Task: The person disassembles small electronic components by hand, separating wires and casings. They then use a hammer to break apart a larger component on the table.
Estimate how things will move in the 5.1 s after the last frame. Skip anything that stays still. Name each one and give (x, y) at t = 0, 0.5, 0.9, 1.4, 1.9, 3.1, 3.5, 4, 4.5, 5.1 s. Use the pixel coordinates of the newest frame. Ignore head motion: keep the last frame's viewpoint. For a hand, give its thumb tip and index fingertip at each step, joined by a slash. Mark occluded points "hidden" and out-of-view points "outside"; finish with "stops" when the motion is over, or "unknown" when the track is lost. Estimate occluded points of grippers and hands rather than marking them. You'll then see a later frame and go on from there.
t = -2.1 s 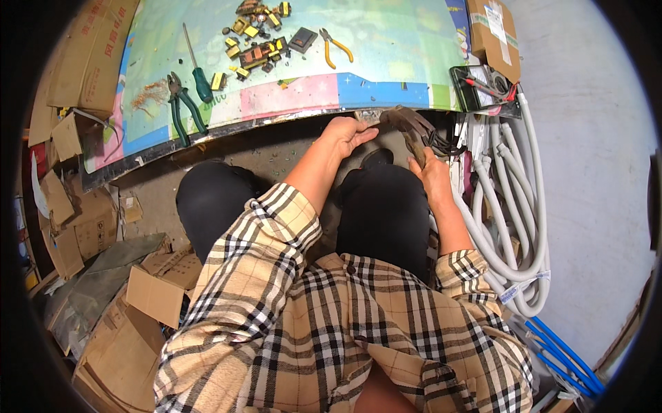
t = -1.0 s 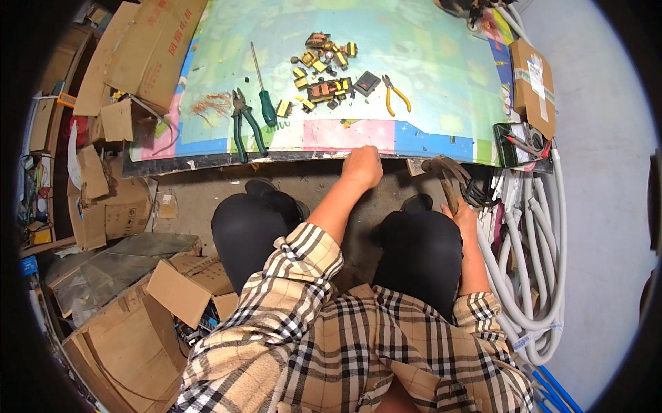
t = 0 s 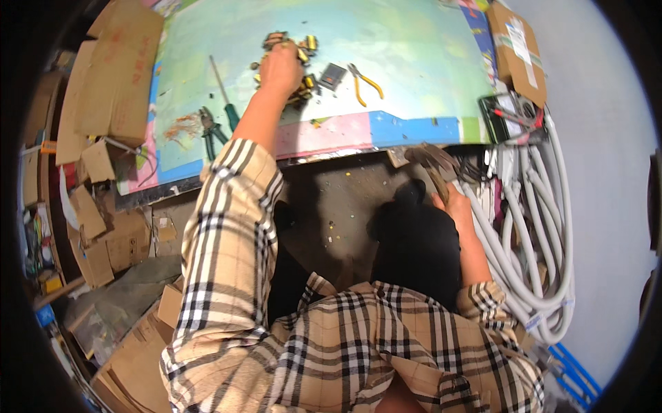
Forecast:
claw hammer with wooden handle: (437, 176) (430, 168) (435, 162) (435, 158) (434, 163) (436, 168) (423, 169) (434, 168) (437, 175) (433, 170)
left hand: (296, 61)/(294, 54) (397, 156)/(394, 146) (377, 149)/(385, 158) (387, 144)/(397, 144) (388, 144)/(396, 141) (388, 157)/(394, 151) (366, 169)/(368, 167) (305, 98)/(308, 101) (308, 61)/(297, 62) (398, 146)/(387, 144)
right hand: (433, 194)/(443, 191) (424, 189)/(437, 185) (430, 182)/(441, 179) (433, 179)/(442, 175) (433, 184)/(444, 182) (434, 189)/(445, 187) (425, 188)/(437, 184) (431, 190)/(441, 187) (433, 194)/(443, 192) (426, 191)/(438, 187)

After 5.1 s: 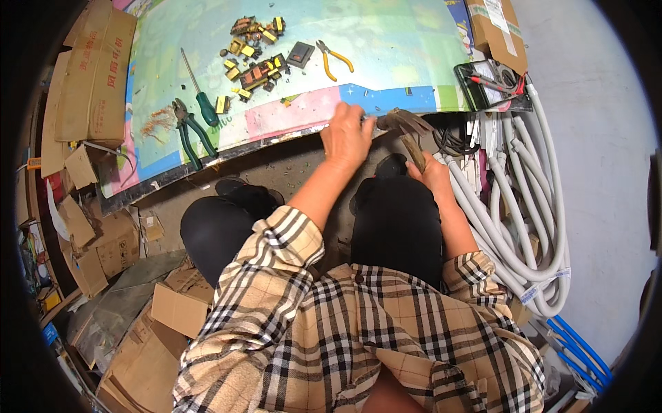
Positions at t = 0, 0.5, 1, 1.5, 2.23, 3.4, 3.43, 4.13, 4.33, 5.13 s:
left hand: (370, 119)/(358, 117) (373, 125)/(364, 120) (356, 117)/(368, 119) (360, 116)/(369, 114) (363, 133)/(366, 131) (260, 38)/(255, 38) (274, 44)/(270, 43) (356, 130)/(352, 136) (358, 123)/(371, 127) (360, 117)/(373, 116)

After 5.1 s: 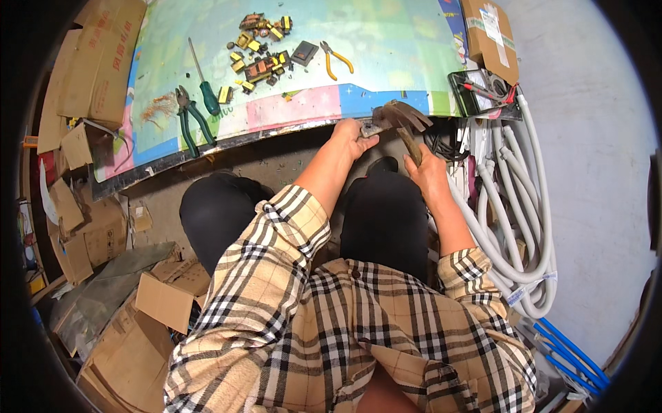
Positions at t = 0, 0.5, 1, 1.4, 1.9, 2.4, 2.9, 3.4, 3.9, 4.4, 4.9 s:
claw hammer with wooden handle: (407, 134) (402, 137) (395, 139) (395, 139) (393, 147) (414, 131) (406, 140) (400, 149) (402, 138) stops

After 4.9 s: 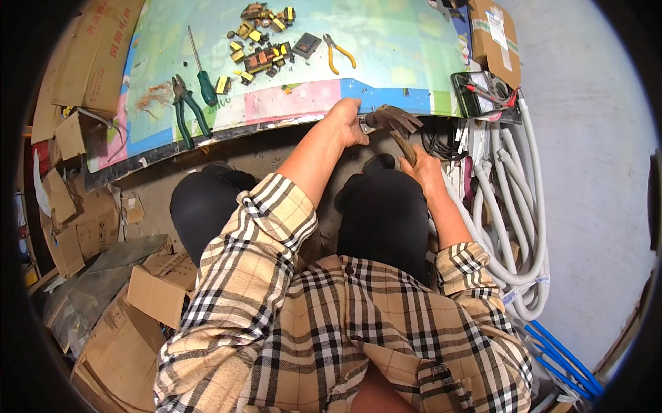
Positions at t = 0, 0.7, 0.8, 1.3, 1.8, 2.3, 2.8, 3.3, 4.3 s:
claw hammer with wooden handle: (400, 137) (401, 136) (397, 142) (415, 129) (394, 143) (397, 131) (428, 81) (421, 87) (449, 85)
small dark electronic component: (363, 121) hidden hidden hidden hidden hidden (287, 65) (281, 60) (268, 49)
left hand: (360, 99)/(361, 115) (358, 97)/(361, 112) (359, 98)/(363, 111) (370, 116)/(362, 122) (347, 135)/(347, 138) (317, 110)/(314, 109) (285, 68)/(291, 63) (285, 80)/(291, 76) (269, 50)/(279, 41)
right hand: (400, 156)/(410, 153) (400, 153)/(409, 149) (399, 158)/(407, 153) (412, 150)/(421, 149) (400, 157)/(409, 150) (388, 132)/(393, 136) (420, 71)/(419, 78) (392, 70)/(397, 61) (372, 66)/(393, 51)

